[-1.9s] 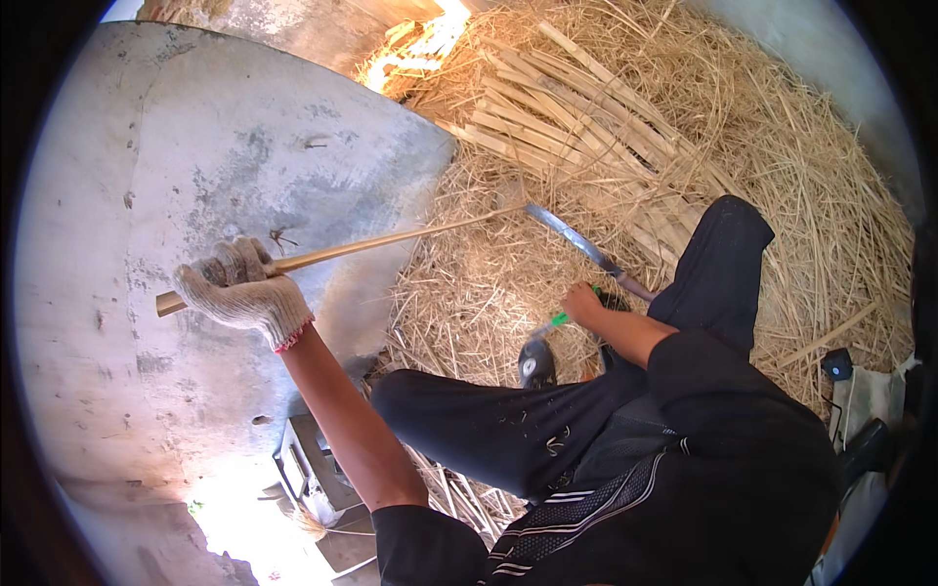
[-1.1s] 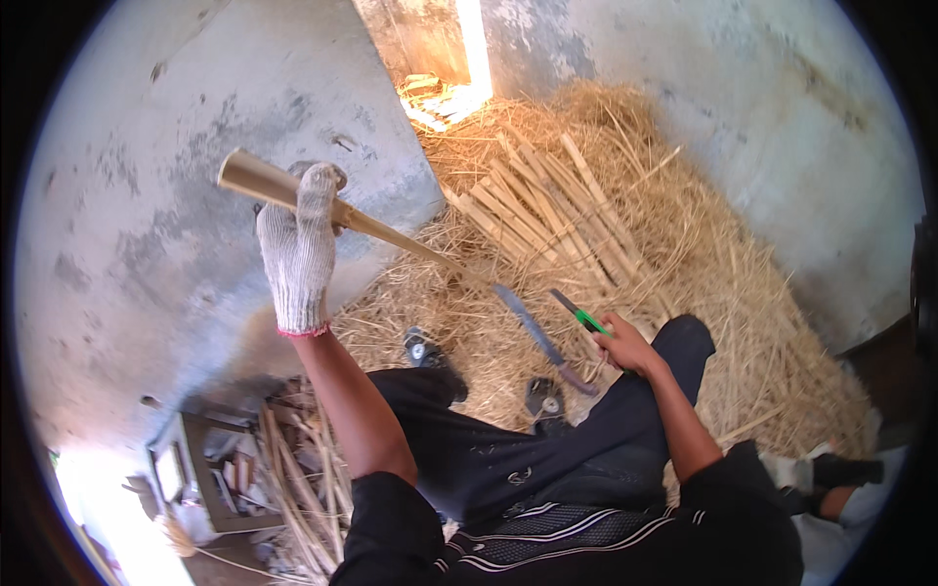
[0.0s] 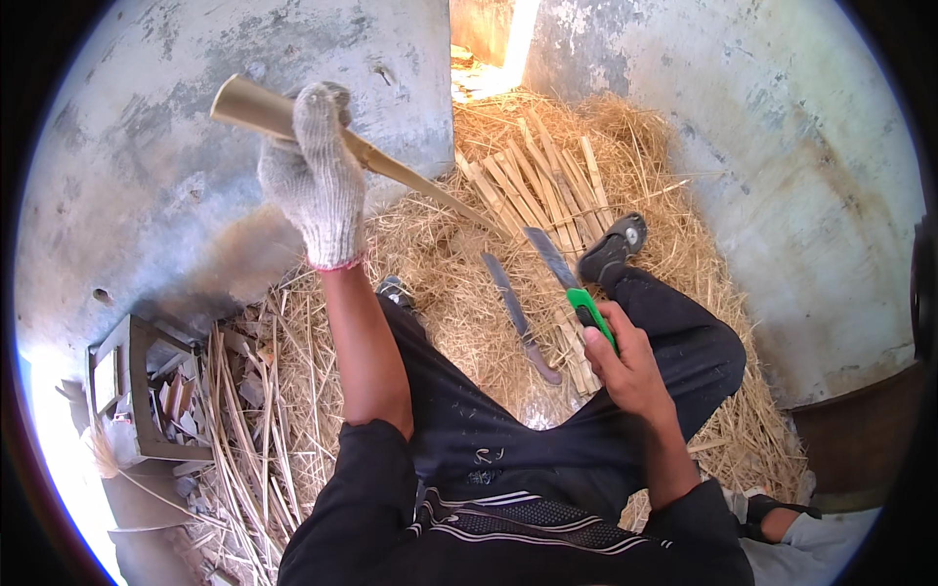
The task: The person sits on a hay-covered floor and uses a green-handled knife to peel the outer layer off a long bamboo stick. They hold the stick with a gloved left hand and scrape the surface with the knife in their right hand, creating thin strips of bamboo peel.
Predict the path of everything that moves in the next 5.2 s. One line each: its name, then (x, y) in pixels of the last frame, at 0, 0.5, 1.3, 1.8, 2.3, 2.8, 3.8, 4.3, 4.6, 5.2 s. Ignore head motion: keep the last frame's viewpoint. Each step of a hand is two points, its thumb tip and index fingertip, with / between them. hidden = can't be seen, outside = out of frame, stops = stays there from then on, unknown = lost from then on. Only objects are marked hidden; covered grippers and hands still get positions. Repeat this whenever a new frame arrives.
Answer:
long split bamboo stick: (378, 163) (370, 185) (379, 220) (410, 266) (410, 273) (409, 294) (435, 299) (420, 280) (424, 256) (422, 232)
green-handled utility knife: (577, 297) (494, 221) (587, 166) (567, 180) (554, 191) (436, 308) (437, 310) (505, 305) (451, 269) (470, 280)
left hand: (321, 86)/(325, 88) (302, 134)/(302, 130) (107, 237)/(178, 219) (230, 360)/(280, 318) (326, 277)/(342, 274) (351, 281)/(358, 290) (374, 278)/(369, 269) (344, 247)/(354, 255) (374, 197)/(377, 210) (351, 165)/(360, 186)
right hand: (589, 333)/(584, 314) (507, 244)/(508, 231) (576, 191)/(570, 189) (570, 192)/(561, 228) (552, 211)/(547, 222) (456, 342)/(464, 328) (450, 344)/(463, 334) (492, 319)/(496, 304) (475, 304)/(473, 275) (468, 297)/(474, 288)

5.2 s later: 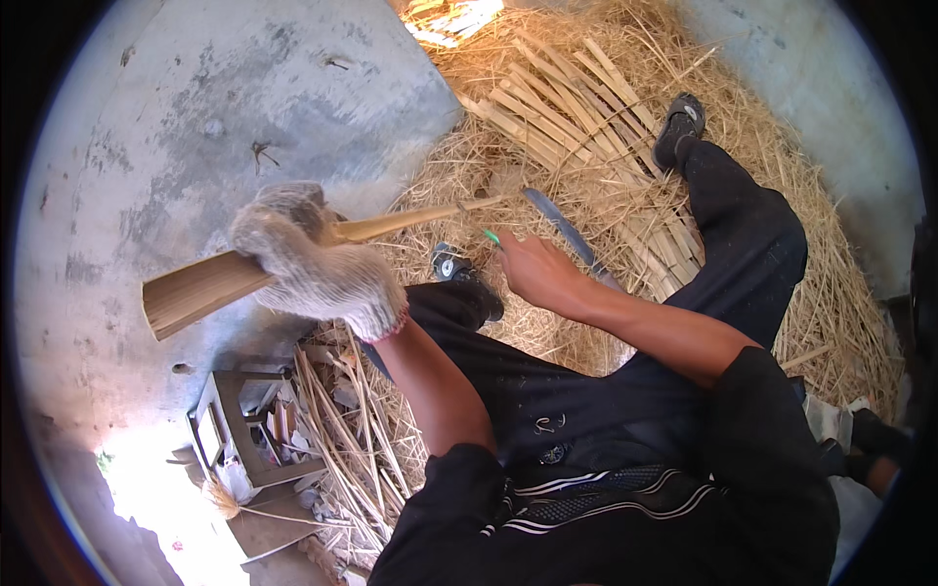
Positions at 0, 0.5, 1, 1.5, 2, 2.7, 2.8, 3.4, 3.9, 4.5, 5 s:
long split bamboo stick: (359, 231) (350, 251) (340, 247) (316, 201) (314, 248) (298, 273) (289, 285) (323, 327) (330, 321) (314, 311) (308, 320)
green-handled utility knife: (490, 236) (467, 229) (533, 210) (483, 239) (445, 259) (405, 251) (400, 265) (397, 315) (402, 312) (397, 308) (494, 263)
left hand: (242, 212)/(273, 220) (251, 252)/(287, 260) (196, 225)/(228, 229) (101, 232)/(206, 200) (112, 330)/(213, 294) (126, 365)/(220, 324) (121, 393)/(212, 349) (111, 441)/(192, 438) (118, 458)/(188, 456) (121, 425)/(192, 390) (118, 427)/(208, 386)
right hand: (493, 256)/(498, 242) (478, 252)/(486, 238) (544, 241)/(544, 222) (504, 281)/(496, 241) (454, 292)/(458, 261) (425, 286)/(433, 264) (420, 299)/(427, 274) (426, 349)/(431, 323) (431, 351)/(439, 327) (427, 346)/(443, 330) (504, 287)/(519, 275)

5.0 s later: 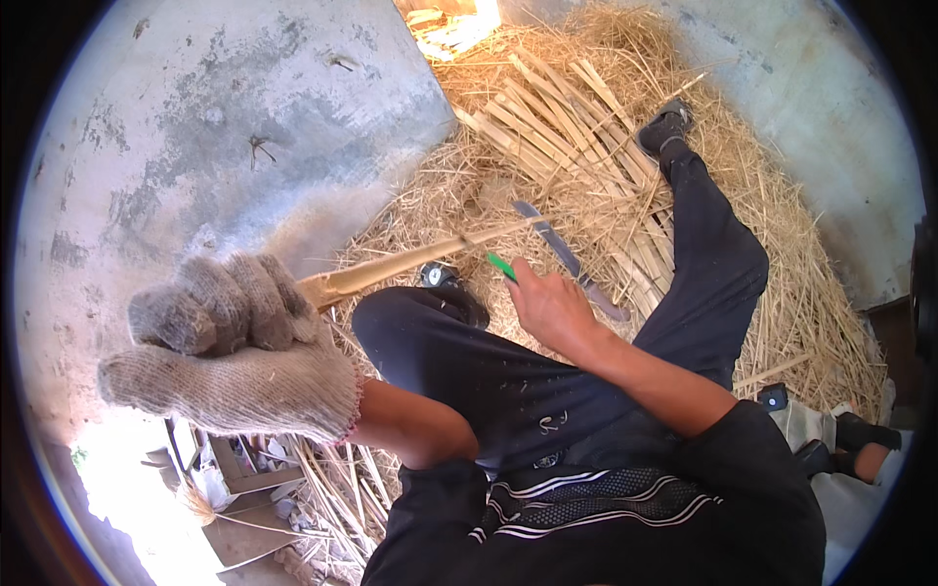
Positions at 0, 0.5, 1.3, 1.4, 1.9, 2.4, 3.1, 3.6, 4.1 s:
long split bamboo stick: (340, 284) (349, 320) (349, 254) (364, 247) (341, 310) (359, 324) (358, 294) (337, 291) (357, 266)
green-handled utility knife: (495, 262) (437, 291) (447, 257) (491, 250) (463, 260) (448, 300) (450, 283) (444, 275) (601, 259)
left hand: (105, 389)/(218, 350) (115, 462)/(205, 465) (122, 303)/(237, 289) (127, 311)/(241, 294) (95, 421)/(190, 385) (117, 441)/(197, 446) (102, 397)/(219, 358) (97, 394)/(201, 365) (89, 381)/(182, 357)
right hand: (505, 285)/(519, 275) (463, 325)/(476, 311) (476, 280)/(488, 268) (503, 270)/(513, 261) (486, 288)/(497, 282) (474, 337)/(490, 325) (477, 309)/(490, 299) (470, 297)/(487, 288) (563, 282)/(561, 263)

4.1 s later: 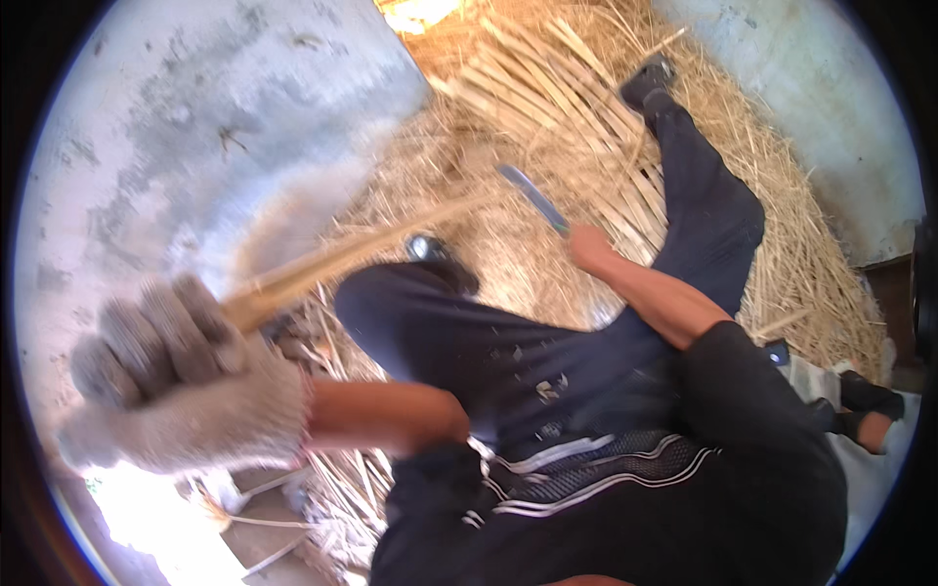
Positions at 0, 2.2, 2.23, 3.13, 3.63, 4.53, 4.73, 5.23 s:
long split bamboo stick: (300, 275) (320, 180) (319, 180) (339, 230) (328, 233) (306, 247) (323, 240) (342, 240)
green-handled utility knife: (563, 230) (390, 226) (402, 223) (434, 239) (464, 237) (401, 262) (446, 248) (437, 238)
right hand: (528, 258)/(524, 239) (419, 262)/(433, 254) (422, 257)/(436, 249) (444, 277)/(462, 262) (473, 257)/(487, 250) (423, 290)/(435, 275) (448, 274)/(463, 267) (448, 262)/(458, 255)

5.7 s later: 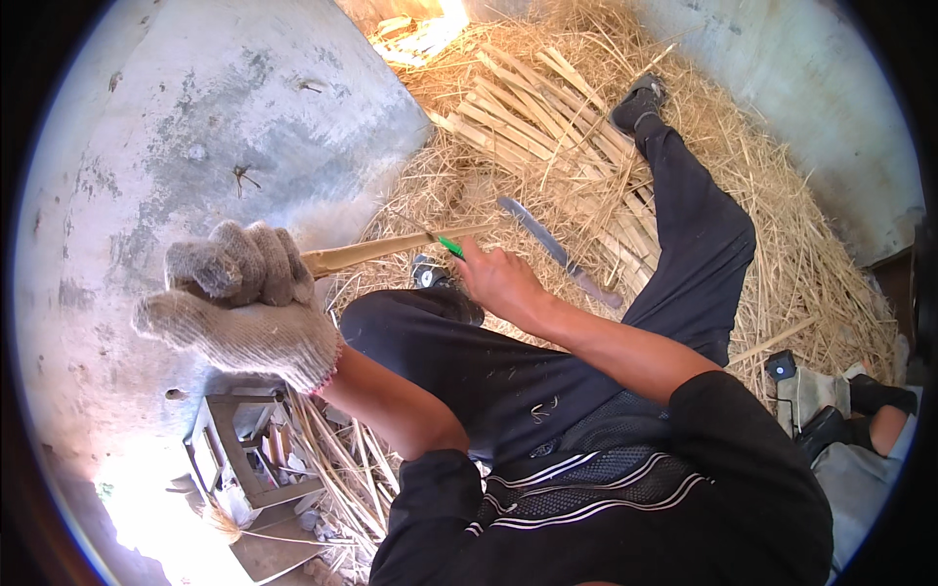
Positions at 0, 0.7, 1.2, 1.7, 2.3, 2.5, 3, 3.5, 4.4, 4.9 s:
long split bamboo stick: (334, 259) (376, 242) (378, 222) (349, 235) (359, 230) (359, 236) (351, 233) (335, 253) (340, 238) (328, 248)
green-handled utility knife: (447, 243) (544, 269) (481, 244) (502, 247) (503, 246) (471, 238) (450, 238) (479, 243) (499, 241) (476, 238)
left hand: (132, 322)/(226, 300) (147, 341)/(262, 282) (128, 299)/(249, 263) (119, 316)/(234, 283) (118, 302)/(242, 266) (122, 326)/(237, 290) (139, 295)/(239, 266) (132, 320)/(215, 298) (130, 292)/(222, 281) (135, 307)/(218, 278)
right hand: (463, 262)/(473, 249) (552, 284)/(552, 283) (485, 265)/(498, 261) (507, 265)/(518, 260) (501, 254)/(511, 250) (485, 258)/(494, 254) (465, 257)/(473, 247) (483, 260)/(494, 259) (499, 250)/(511, 246) (485, 255)/(495, 251)

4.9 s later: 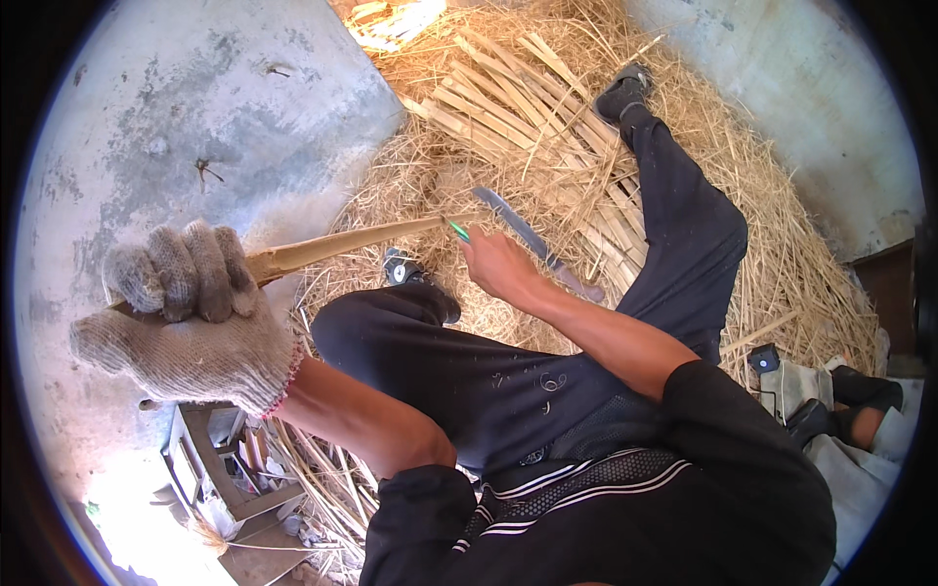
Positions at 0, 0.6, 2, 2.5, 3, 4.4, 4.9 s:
long split bamboo stick: (293, 256) (307, 243) (323, 248) (320, 244) (320, 248) (317, 250) (286, 264)
green-handled utility knife: (457, 230) (465, 228) (489, 232) (469, 229) (473, 228) (505, 216) (415, 245)
left hand: (76, 347)/(162, 304) (61, 336)/(157, 297) (91, 370)/(162, 330) (75, 336)/(155, 302) (84, 336)/(153, 311) (79, 358)/(157, 328) (77, 368)/(172, 330)
right hand: (467, 248)/(477, 244) (478, 241)/(486, 239) (491, 243)/(497, 241) (475, 239)/(484, 239) (476, 236)/(484, 233) (513, 236)/(516, 240) (426, 274)/(430, 264)

